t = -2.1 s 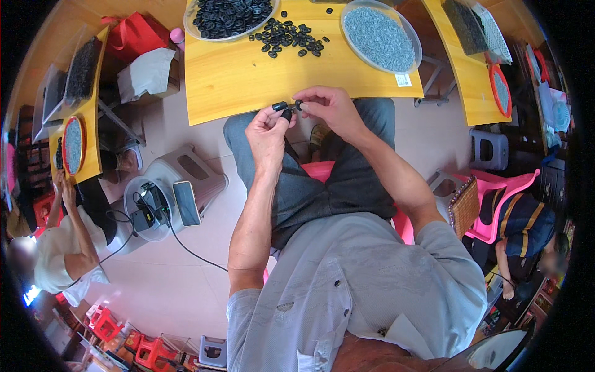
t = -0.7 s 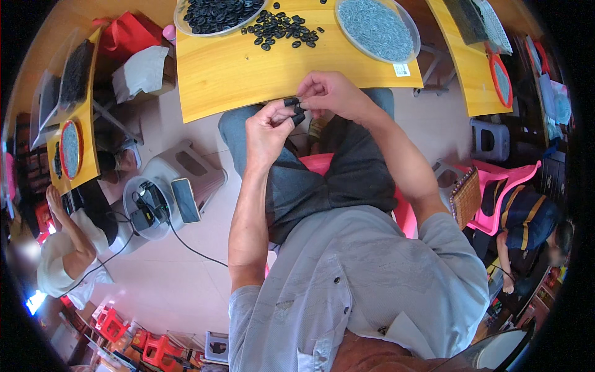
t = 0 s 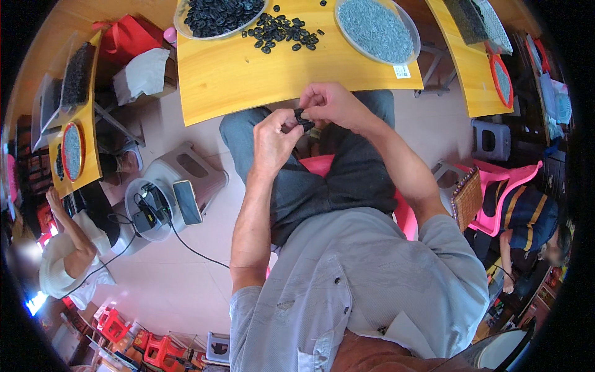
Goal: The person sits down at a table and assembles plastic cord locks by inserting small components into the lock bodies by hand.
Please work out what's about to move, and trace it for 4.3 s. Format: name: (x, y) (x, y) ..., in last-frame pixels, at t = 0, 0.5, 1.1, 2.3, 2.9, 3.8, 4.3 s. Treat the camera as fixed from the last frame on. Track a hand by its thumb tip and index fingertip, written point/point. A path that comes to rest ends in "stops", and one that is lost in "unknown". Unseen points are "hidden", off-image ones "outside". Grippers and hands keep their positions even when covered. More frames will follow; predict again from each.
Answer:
black cord lock body: hidden hidden (292, 35) (281, 112) (285, 114) (284, 109) (290, 112)
small metal spring: hidden hidden hidden hidden hidden (326, 85) (294, 108)
left hand: (297, 128)/(293, 118) (296, 127)/(291, 120) (288, 121)/(286, 111) (278, 111)/(281, 107) (284, 117)/(285, 107) (280, 114)/(281, 103) (289, 115)/(290, 105)
right hand: (304, 116)/(303, 109) (303, 116)/(303, 110) (298, 35)/(292, 29) (293, 113)/(289, 108) (383, 44)/(380, 42) (332, 86)/(333, 82) (298, 109)/(298, 105)

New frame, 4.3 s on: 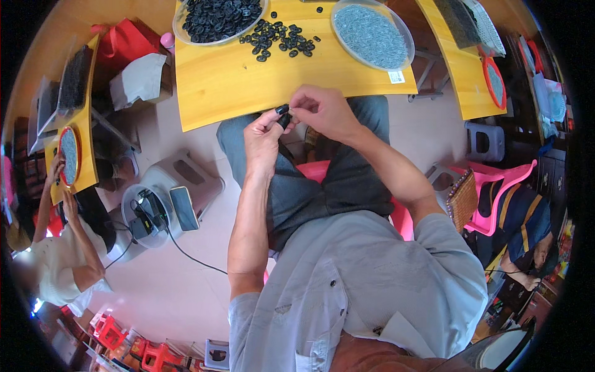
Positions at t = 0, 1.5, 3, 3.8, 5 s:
black cord lock body: (286, 114) (286, 114) (274, 109) (274, 109) (282, 110)
black cord lock plunger: hidden hidden (294, 54) (293, 101) (292, 104)
left hand: (285, 118)/(286, 108) (283, 121)/(286, 111) (270, 116)/(270, 105) (271, 113)/(269, 103) (279, 116)/(277, 106)
right hand: (295, 112)/(294, 107) (297, 111)/(297, 109) (301, 55)/(298, 52) (301, 100)/(297, 93) (299, 106)/(293, 99)

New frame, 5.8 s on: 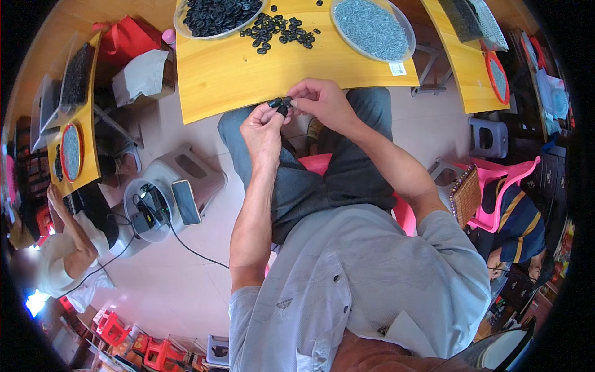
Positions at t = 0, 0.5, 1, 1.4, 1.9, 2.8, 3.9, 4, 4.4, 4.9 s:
black cord lock body: (282, 104) (282, 106) (298, 110) (300, 118) (300, 119) (300, 119) (294, 106) (293, 106) (289, 108) (287, 107)
left hand: (281, 111)/(283, 102) (281, 114)/(284, 103) (292, 120)/(289, 105) (295, 125)/(290, 118) (296, 126)/(291, 120) (295, 124)/(290, 119) (290, 110)/(289, 104) (291, 110)/(291, 104) (288, 114)/(290, 105) (283, 117)/(286, 106)
right hand: (295, 101)/(289, 96) (293, 103)/(287, 99) (302, 106)/(298, 99) (304, 113)/(301, 105) (303, 115)/(301, 109) (303, 113)/(305, 110) (303, 99)/(305, 96) (303, 100)/(303, 96) (301, 104)/(296, 99) (300, 102)/(296, 97)

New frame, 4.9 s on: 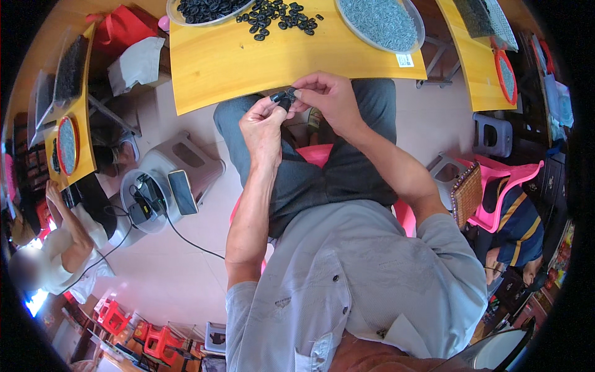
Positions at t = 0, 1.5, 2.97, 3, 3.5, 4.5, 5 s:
black cord lock body: (284, 97) (306, 112) hidden hidden hidden hidden hidden
black cord lock body: hidden hidden hidden hidden (278, 12) (283, 91) (279, 95)
left hand: (280, 107)/(284, 95) (297, 120)/(297, 107) (275, 105)/(274, 95) (275, 106)/(274, 95) (277, 107)/(275, 98) (276, 96)/(275, 86) (271, 100)/(272, 93)
right hand: (299, 92)/(294, 86) (309, 107)/(311, 101) (292, 24)/(287, 18) (293, 23)/(288, 17) (288, 15)/(284, 14) (290, 87)/(287, 89) (291, 92)/(292, 93)

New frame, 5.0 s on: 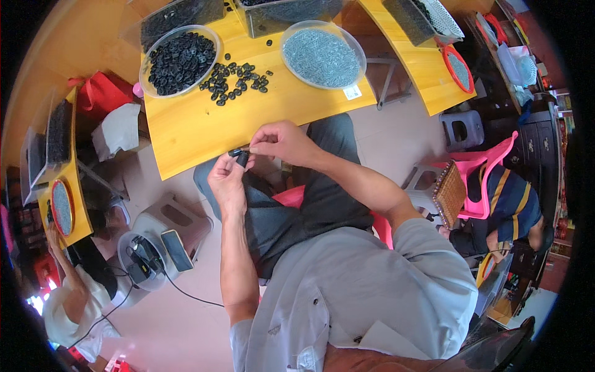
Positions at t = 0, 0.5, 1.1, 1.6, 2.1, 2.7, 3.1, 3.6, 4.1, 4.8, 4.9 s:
small metal spring: hidden hidden hidden hidden hidden (318, 73) (265, 143) (256, 150) stops
right hand: (255, 147)/(256, 147) (329, 73)/(324, 71) (328, 69)/(326, 69) (327, 71)/(325, 67) (327, 71)/(326, 70) (322, 69)/(322, 67) (273, 138)/(271, 134) (265, 147)/(263, 143) (261, 149)/(259, 146) stops

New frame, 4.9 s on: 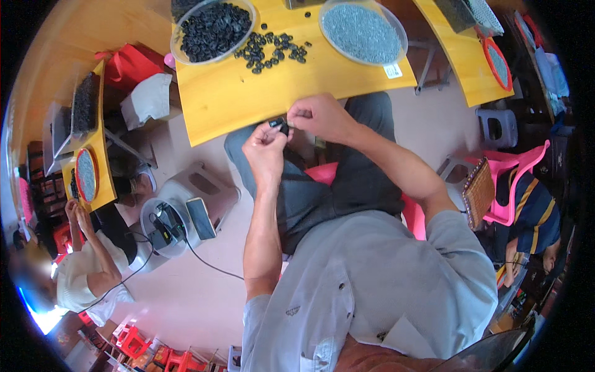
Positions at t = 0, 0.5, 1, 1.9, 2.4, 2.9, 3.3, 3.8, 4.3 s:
black cord lock plunger: hidden hidden (301, 59) (292, 108) (288, 115) (285, 118) (284, 119) (282, 120) hidden
right hand: (295, 120)/(294, 119) (295, 114)/(295, 113) (304, 61)/(307, 58) (299, 107)/(292, 101) (294, 115)/(289, 110) (291, 119)/(285, 115) (289, 120)/(284, 115) (287, 120)/(284, 116) (297, 121)/(297, 115)

